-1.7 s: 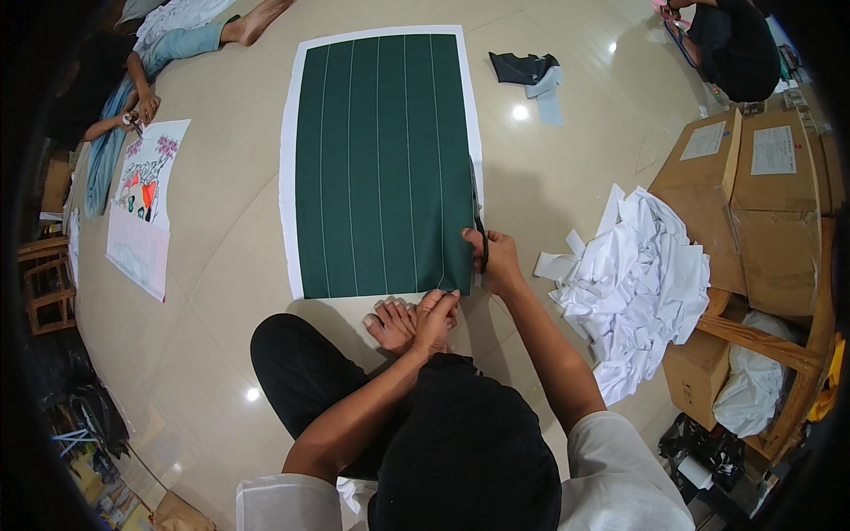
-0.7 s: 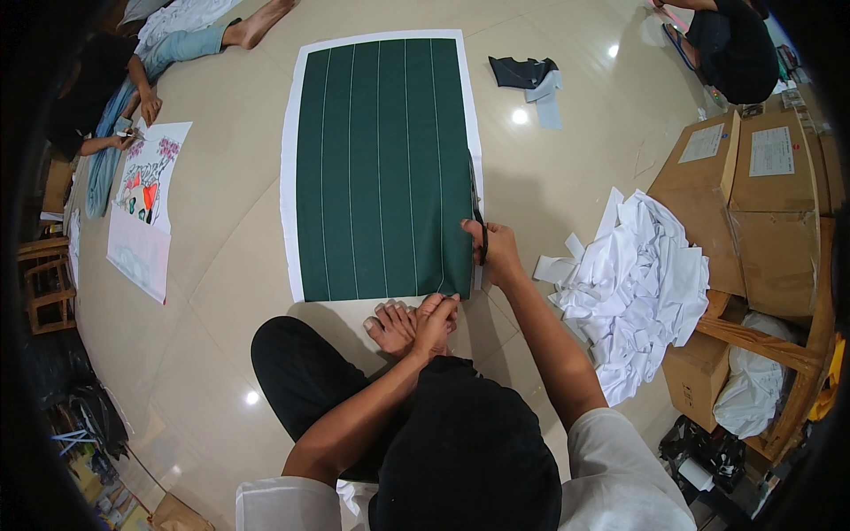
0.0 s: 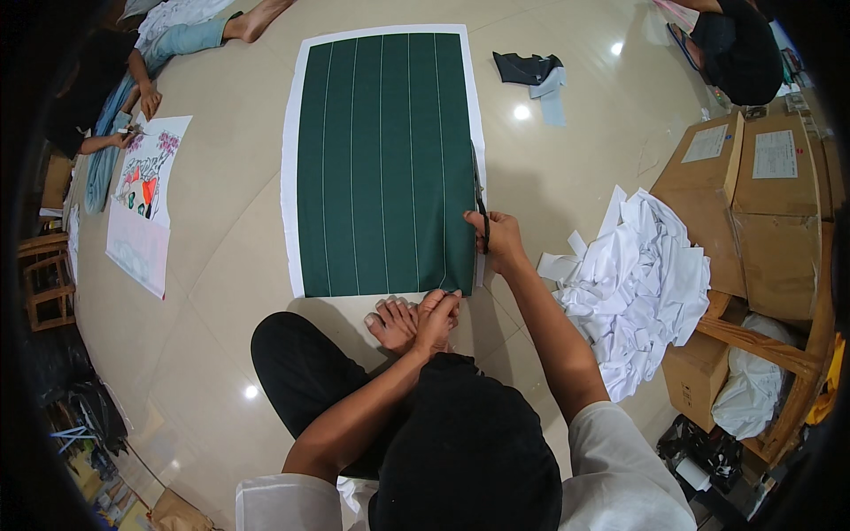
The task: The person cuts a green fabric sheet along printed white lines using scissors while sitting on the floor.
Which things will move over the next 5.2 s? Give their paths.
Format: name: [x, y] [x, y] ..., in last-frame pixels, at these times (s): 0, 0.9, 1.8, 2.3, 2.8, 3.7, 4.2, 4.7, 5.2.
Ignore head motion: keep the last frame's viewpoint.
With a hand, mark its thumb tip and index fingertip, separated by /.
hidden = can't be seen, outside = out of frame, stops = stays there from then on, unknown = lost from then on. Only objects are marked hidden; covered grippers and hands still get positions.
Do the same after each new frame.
green striped fabric sheet with white border: [384, 165] [384, 164] [386, 165] [386, 161] [383, 158] [384, 191] stops
black scissors: [481, 207] [480, 201] [486, 202] [500, 253] [482, 273] [489, 237] [558, 267] [482, 298] [471, 266]
left hand: [456, 291]/[453, 304] [455, 292]/[452, 304] [454, 290]/[452, 302] [413, 285]/[406, 269] [393, 281]/[392, 273] [435, 291]/[442, 232] [451, 301]/[457, 252] [453, 276]/[451, 267] [449, 274]/[448, 267]
right hand: [466, 212]/[480, 226] [466, 208]/[479, 221] [472, 209]/[485, 224] [489, 272]/[497, 287] [474, 299]/[483, 312] [481, 267]/[501, 273] [545, 291]/[556, 301] [472, 316]/[479, 334] [460, 278]/[466, 297]

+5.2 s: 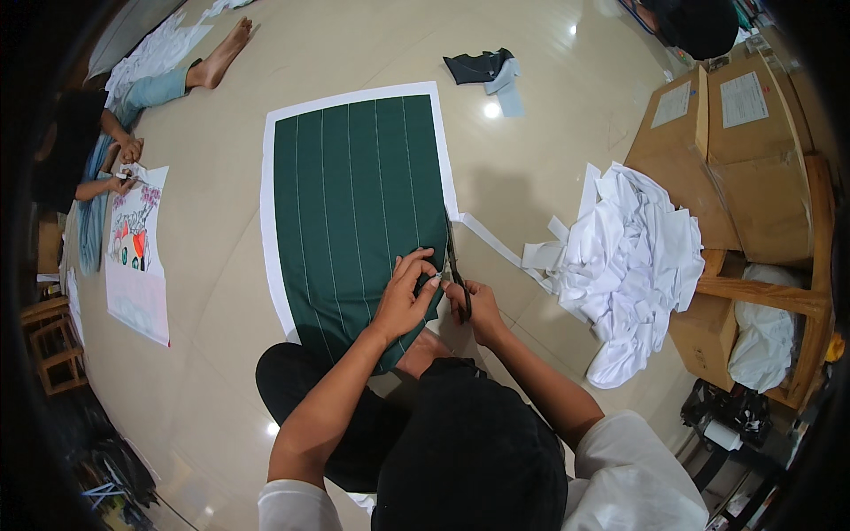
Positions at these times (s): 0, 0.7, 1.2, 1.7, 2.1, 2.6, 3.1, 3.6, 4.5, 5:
black scissors: [456, 269] [456, 262] [455, 262] [455, 262] [455, 263] [455, 264] [453, 248] [454, 248] [453, 250] [452, 240]
right hand: [447, 282]/[457, 300] [445, 268]/[453, 287] [444, 269]/[453, 288] [443, 272]/[452, 289] [444, 274]/[451, 289] [445, 276]/[454, 291] [443, 263]/[451, 276] [443, 265]/[451, 275] [443, 267]/[450, 277] [443, 257]/[451, 268]

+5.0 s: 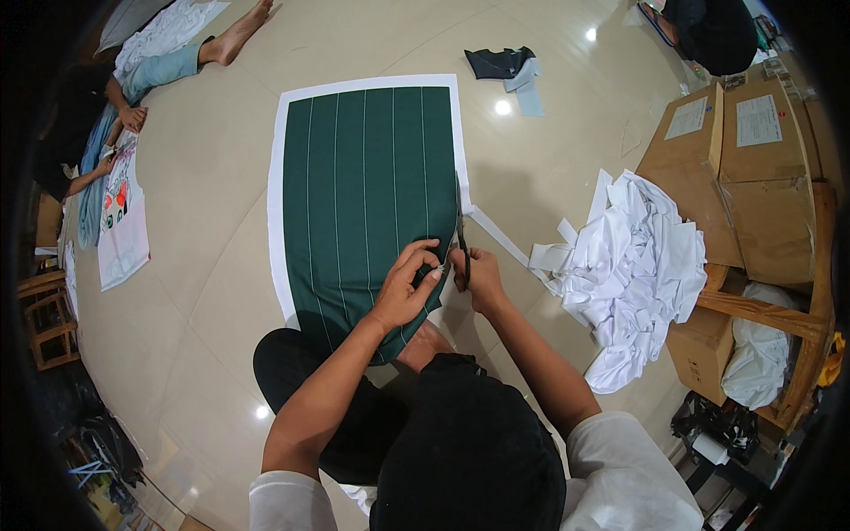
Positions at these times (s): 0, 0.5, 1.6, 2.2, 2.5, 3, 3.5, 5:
black scissors: [461, 235] [460, 234] [460, 228] [460, 220] [460, 222] [461, 224] [459, 213] [459, 208]
right hand: [450, 252]/[458, 263] [449, 251]/[458, 259] [451, 245]/[456, 255] [449, 235]/[456, 244] [449, 236]/[456, 246] [449, 238]/[456, 247] [447, 225]/[457, 237] [445, 222]/[455, 230]

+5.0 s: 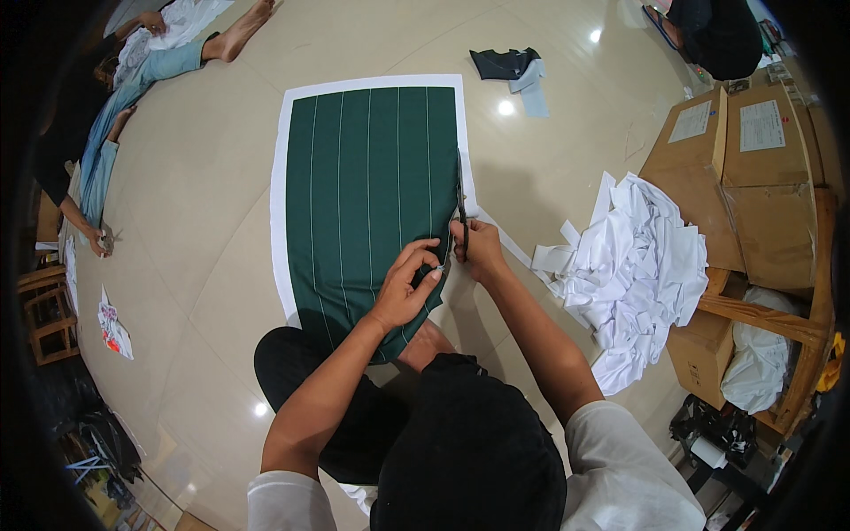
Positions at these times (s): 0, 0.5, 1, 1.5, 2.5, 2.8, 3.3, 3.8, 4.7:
black scissors: [462, 208] [461, 202] [463, 203] [463, 199] [462, 195] [464, 194] [464, 191] [461, 182] [461, 181]
left hand: [438, 272]/[435, 267] [438, 273]/[435, 267] [438, 273]/[436, 266] [437, 273]/[435, 266] [437, 273]/[434, 267] [434, 272]/[432, 266] [427, 268]/[423, 264] stops
right hand: [449, 222]/[458, 230] [450, 218]/[460, 228] [450, 217]/[461, 227] [449, 212]/[460, 223] [449, 207]/[461, 218] [451, 205]/[460, 218] [449, 197]/[457, 216] [445, 184]/[456, 203] [447, 183]/[460, 205]

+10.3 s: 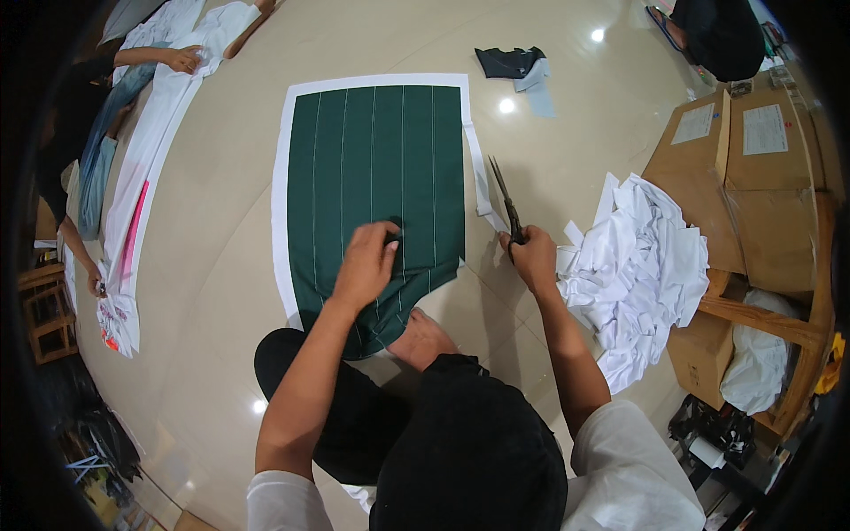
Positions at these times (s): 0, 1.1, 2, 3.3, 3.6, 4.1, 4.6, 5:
green striped fabric sheet with white border: [375, 199] [392, 246] [373, 238] stops
black scissors: [511, 212] [538, 277] [485, 281] [472, 250] stops
left hand: [401, 251]/[397, 236] [400, 249]/[393, 215] [456, 273]/[452, 256] [448, 262]/[445, 256] [448, 263]/[446, 256] unknown
right hand: [503, 237]/[519, 245] [527, 301]/[540, 309] [478, 294]/[492, 312] [463, 262]/[470, 272] stops

